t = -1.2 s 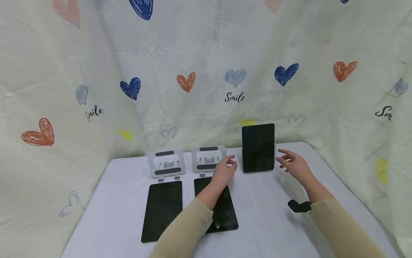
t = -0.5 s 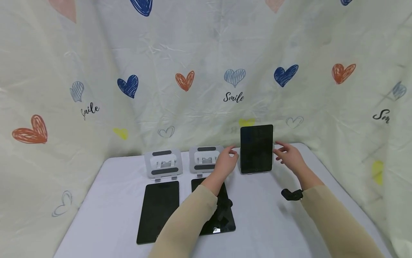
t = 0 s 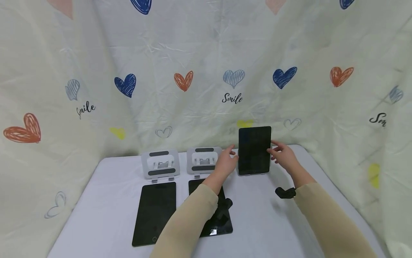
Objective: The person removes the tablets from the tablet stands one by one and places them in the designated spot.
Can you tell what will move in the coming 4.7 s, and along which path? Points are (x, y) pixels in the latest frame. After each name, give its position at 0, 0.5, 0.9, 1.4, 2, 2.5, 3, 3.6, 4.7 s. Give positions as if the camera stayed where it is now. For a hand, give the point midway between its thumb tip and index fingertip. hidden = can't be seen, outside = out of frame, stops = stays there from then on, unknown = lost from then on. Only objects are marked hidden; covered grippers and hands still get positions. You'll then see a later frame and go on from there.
black tablet: (254, 150) (254, 150) (255, 150) (255, 151) (255, 151) (255, 152) (256, 153) (257, 161) (262, 174)
left hand: (242, 149) (245, 148) (245, 148) (245, 148) (245, 148) (244, 148) (244, 149) (245, 154) (248, 167)
right hand: (275, 145) (275, 145) (276, 145) (277, 146) (278, 145) (279, 146) (280, 146) (281, 152) (283, 166)

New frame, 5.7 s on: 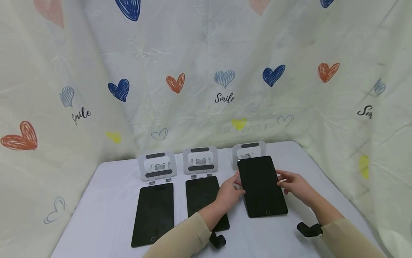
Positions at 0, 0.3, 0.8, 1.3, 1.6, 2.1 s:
black tablet: (262, 186) (263, 188) (266, 192) (267, 196) stops
left hand: (248, 181) (249, 185) (250, 191) (251, 195) stops
right hand: (282, 177) (282, 179) (283, 182) (284, 185) stops

